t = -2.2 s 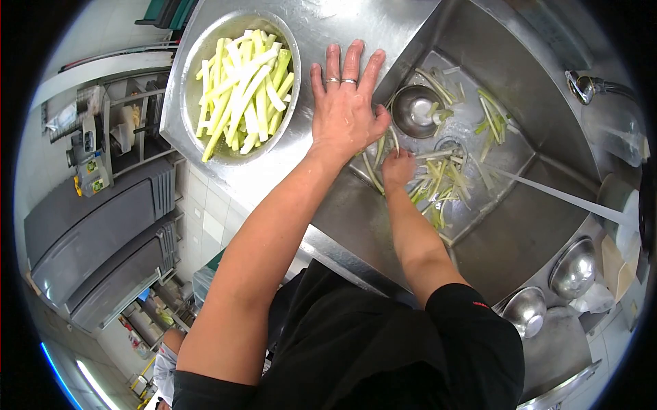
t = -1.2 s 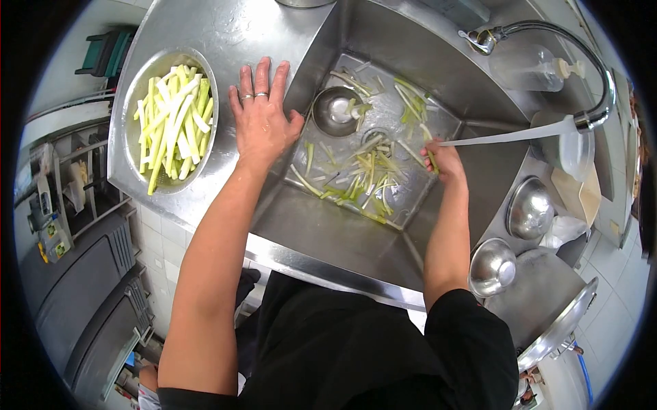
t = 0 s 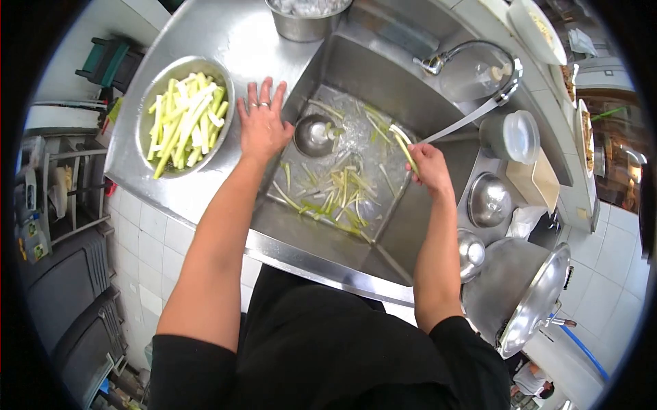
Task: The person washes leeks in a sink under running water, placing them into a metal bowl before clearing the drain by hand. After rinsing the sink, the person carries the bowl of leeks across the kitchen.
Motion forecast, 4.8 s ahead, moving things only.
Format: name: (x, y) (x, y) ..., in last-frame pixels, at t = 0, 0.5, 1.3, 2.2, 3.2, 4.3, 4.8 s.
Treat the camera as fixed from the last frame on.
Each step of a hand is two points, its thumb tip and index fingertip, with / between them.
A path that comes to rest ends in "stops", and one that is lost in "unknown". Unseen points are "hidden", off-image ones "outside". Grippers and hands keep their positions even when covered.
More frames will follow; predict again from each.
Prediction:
pair of leek stalks: (404, 149) (411, 142) (459, 120) (450, 126) (366, 86) hidden hidden
left hand: (282, 122)/(283, 82) (415, 118)/(404, 108) (460, 116)/(461, 122) (453, 119)/(452, 126) (365, 120)/(369, 125) (292, 99)/(292, 72) (293, 99)/(292, 72)
right hand: (410, 146)/(408, 154) (425, 140)/(413, 148) (454, 136)/(450, 121) (456, 144)/(444, 142) (366, 111)/(360, 122) (345, 206)/(349, 209) (344, 181)/(347, 181)

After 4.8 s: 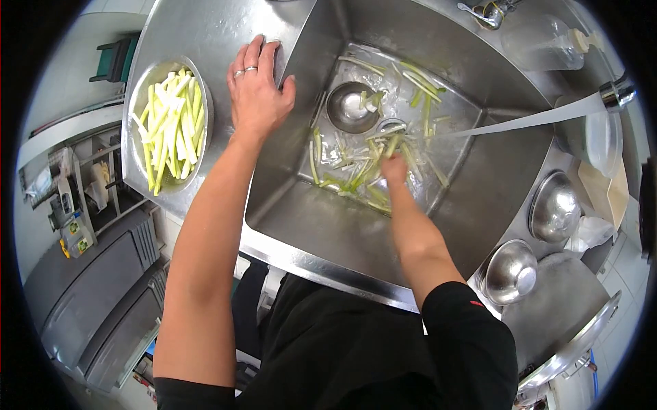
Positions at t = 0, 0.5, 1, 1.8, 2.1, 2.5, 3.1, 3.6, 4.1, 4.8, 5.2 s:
pale green leek piece: (391, 148) (435, 125) (418, 127) hidden hidden hidden hidden hidden hidden hidden hidden
thin white leek stalk: hidden hidden hidden hidden (436, 117) (454, 112) (411, 132) (346, 94) (371, 141) (336, 162) (325, 165)
yellow-green leek stalk: hidden hidden hidden (427, 90) (439, 113) (458, 109) (410, 125) (335, 88) (428, 161) (353, 156) (340, 166)
left hand: (289, 77)/(277, 43) (286, 77)/(274, 44) (286, 76)/(275, 43) (286, 76)/(274, 43) (285, 76)/(273, 43) (284, 77)/(272, 44) (282, 78)/(268, 45) (307, 113)/(302, 97) (331, 177)/(334, 173) (311, 203)/(329, 205) (292, 213)/(312, 216)
right hand: (385, 158)/(389, 157) (439, 129)/(434, 129) (435, 133)/(445, 136) (414, 98)/(420, 91) (432, 118)/(436, 117) (442, 115)/(443, 113) (405, 127)/(411, 126) (327, 85)/(330, 89) (415, 165)/(412, 170) (332, 163)/(333, 174) (317, 175)/(320, 181)

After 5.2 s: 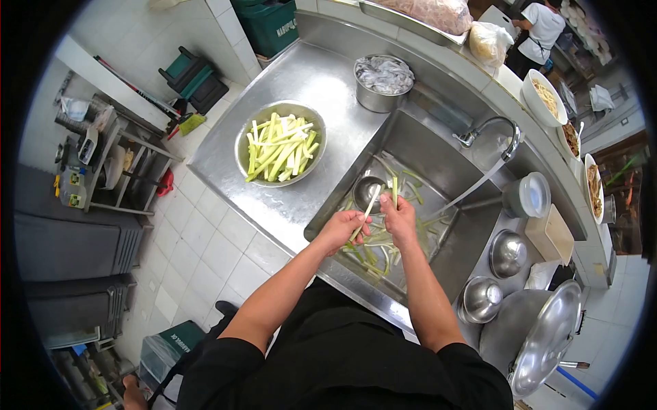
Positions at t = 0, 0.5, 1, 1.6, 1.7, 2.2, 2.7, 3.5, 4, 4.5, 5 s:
thin white leek stalk: (366, 212) (375, 211) (378, 212) (376, 209) (370, 193) (250, 143) stops
yellow-green leek stalk: (395, 195) (403, 199) (406, 197) (393, 196) (373, 192) hidden hidden hidden hidden hidden hidden
slender leek stalks: hidden hidden hidden hidden hidden hidden hidden (422, 210) (437, 201) (464, 198) (466, 189)
left hand: (363, 216)/(370, 223) (370, 219)/(376, 224) (373, 220)/(382, 223) (374, 220)/(378, 222) (366, 214)/(370, 218) (344, 188)/(343, 172) (357, 160)/(361, 137) (358, 159)/(362, 137) (399, 186)/(408, 164) (461, 196)/(454, 201) (395, 226)/(393, 206)
right hand: (384, 197)/(382, 203) (393, 197)/(392, 207) (398, 198)/(396, 208) (380, 200)/(380, 207) (366, 193)/(367, 201) (402, 147)/(393, 144) (413, 173)/(411, 168) (432, 209)/(432, 207) (449, 196)/(451, 198) (466, 187)/(467, 197) (479, 174)/(480, 181)

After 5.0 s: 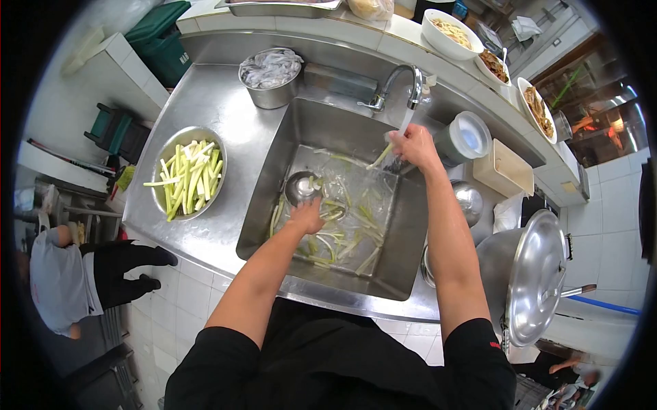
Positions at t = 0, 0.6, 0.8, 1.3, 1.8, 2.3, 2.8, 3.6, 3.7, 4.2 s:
slender leek stalks: (384, 154) (394, 152) (394, 152) (379, 144) (389, 140) (302, 219) (279, 220) (384, 182) (386, 183) (361, 192)
left hand: (326, 215)/(319, 196) (373, 151)/(376, 159) (369, 150)/(372, 154) (386, 142)/(383, 151) (279, 169)/(283, 148) (264, 173)/(259, 147) unknown
right hand: (392, 133)/(396, 140) (420, 139)/(416, 140) (424, 143)/(422, 142) (394, 157)/(393, 160) (382, 141)/(379, 143) (298, 222)/(298, 221) (274, 217)/(272, 221) (379, 174)/(374, 175) (378, 172)/(373, 176) (348, 183)/(349, 180)

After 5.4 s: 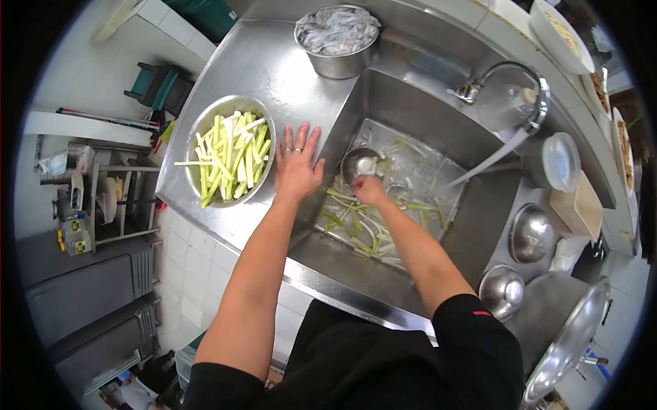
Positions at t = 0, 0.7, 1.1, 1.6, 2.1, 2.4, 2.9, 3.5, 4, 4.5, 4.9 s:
short pale leek stalk: hidden (427, 172) (493, 163) (473, 192) (462, 165) (488, 171) (470, 157) (465, 168) (461, 182) (449, 174) (463, 165)
left hand: (320, 161)/(317, 128) (322, 164)/(318, 131) (382, 170)/(384, 140) (489, 168)/(489, 170) (462, 145)/(461, 144) (417, 143)/(413, 140) (471, 150)/(473, 155) (469, 160)/(472, 165) (469, 173)/(466, 185) (459, 177)/(457, 177) (469, 173)/(469, 172)
right hand: (357, 186)/(355, 179) (424, 177)/(422, 176) (481, 171)/(478, 168) (493, 176)/(491, 175) (489, 169)/(488, 167) (510, 174)/(509, 169) (476, 173)/(480, 168) (469, 177)/(459, 184) (471, 193)/(469, 196) (573, 82)/(581, 64) (597, 120)/(618, 145)

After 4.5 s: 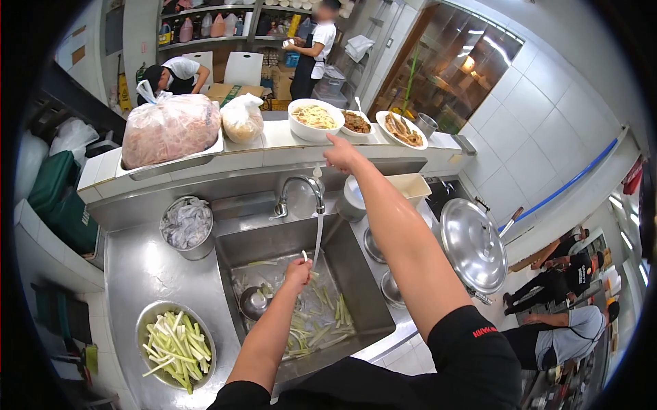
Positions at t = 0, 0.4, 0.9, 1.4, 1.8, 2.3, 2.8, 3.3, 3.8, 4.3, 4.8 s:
short pale leek stalk: (306, 263) (309, 251) (314, 251) (314, 247) (298, 258) (310, 252) (310, 247) (308, 245) (312, 237) (320, 240) (318, 242)
left hand: (311, 260)/(311, 261) (315, 253)/(315, 252) (319, 255)/(320, 253) (317, 249)/(320, 250) (303, 258)/(304, 258) (310, 251)/(312, 251) (310, 243)/(312, 244) (302, 246)/(299, 248) (312, 247)/(310, 243) (315, 232)/(316, 229) (309, 233)/(312, 236)
right hand: (328, 157)/(329, 135) (349, 168)/(375, 156) (543, 230)/(545, 224) (318, 256)/(319, 252) (329, 234)/(329, 236) (329, 154)/(334, 128) (322, 235)/(319, 241) (321, 247)/(322, 251) (323, 239)/(322, 244) stops

